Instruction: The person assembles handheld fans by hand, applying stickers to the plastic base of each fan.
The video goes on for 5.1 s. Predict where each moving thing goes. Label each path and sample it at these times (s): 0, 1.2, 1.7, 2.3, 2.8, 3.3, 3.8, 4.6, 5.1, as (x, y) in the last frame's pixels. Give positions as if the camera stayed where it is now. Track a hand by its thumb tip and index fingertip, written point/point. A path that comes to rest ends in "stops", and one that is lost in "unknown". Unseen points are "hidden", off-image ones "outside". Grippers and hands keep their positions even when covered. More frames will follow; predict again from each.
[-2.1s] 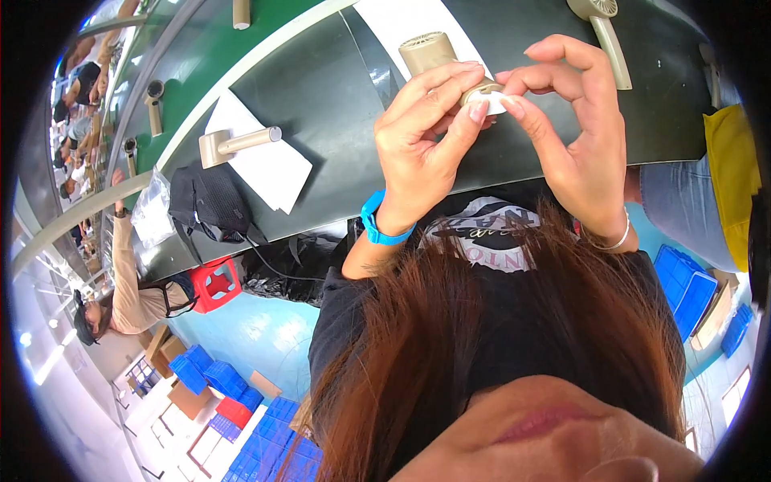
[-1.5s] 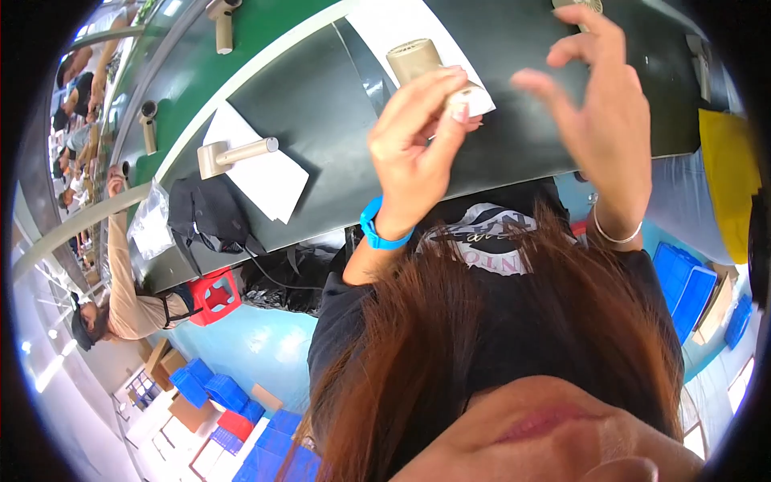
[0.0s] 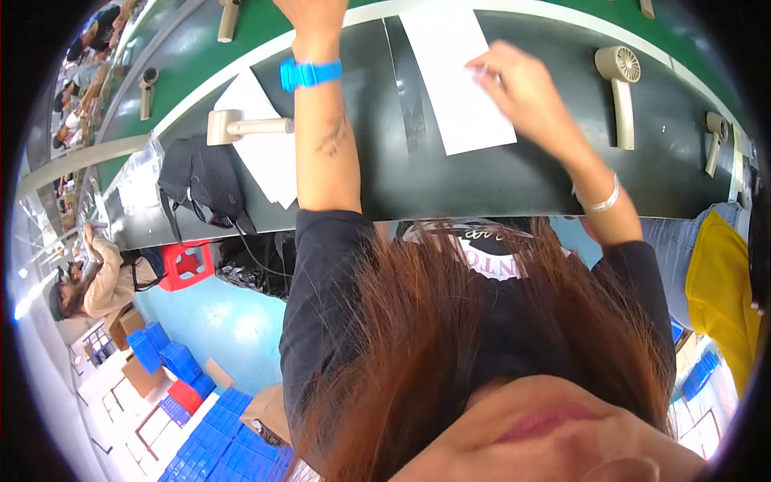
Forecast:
beige handheld fan: hidden (451, 96) (479, 137) (487, 138) (487, 135) (495, 145) (469, 120) outside hidden
white oval sticker: (478, 72) (527, 131) (501, 151) (503, 154) (502, 154) (507, 161) (463, 141) outside hidden
left hand: outside (463, 101)/(446, 64) (488, 161)/(491, 113) (491, 164)/(497, 117) (490, 166)/(500, 124) (499, 175)/(509, 137) (473, 146)/(475, 118) outside outside
right hand: (483, 70)/(475, 59) (537, 131)/(541, 123) (524, 146)/(547, 116) (526, 147)/(547, 120) (526, 148)/(545, 121) (530, 156)/(548, 118) (536, 131)/(551, 95) (468, 95)/(470, 74) (484, 83)/(476, 66)

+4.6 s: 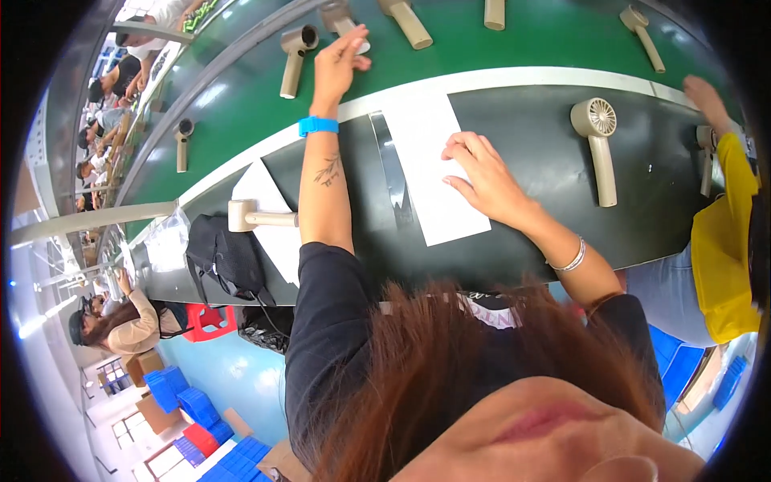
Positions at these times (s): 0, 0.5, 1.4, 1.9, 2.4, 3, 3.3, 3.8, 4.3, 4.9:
beige handheld fan: (343, 24) hidden hidden hidden hidden (216, 110) stops
beige handheld fan: (405, 19) (413, 56) (431, 170) (457, 198) (460, 215) (460, 215) (460, 215) (462, 217) (464, 220) (439, 209)
white oval sticker: hidden hidden hidden (503, 250) (479, 260) (481, 260) (480, 261) (486, 261) (488, 266) (454, 244)
left hand: (357, 38)/(363, 33) (385, 28)/(381, 17) (425, 175)/(417, 163) (461, 225)/(453, 190) (476, 264)/(475, 226) unknown
right hand: (450, 179)/(450, 159) (463, 166)/(453, 151) (465, 224)/(466, 220) (514, 246)/(529, 218) (497, 253)/(509, 227) (497, 253)/(510, 230) (495, 254)/(508, 232) (502, 258)/(511, 230) (507, 260)/(532, 231) (512, 223)/(531, 187)

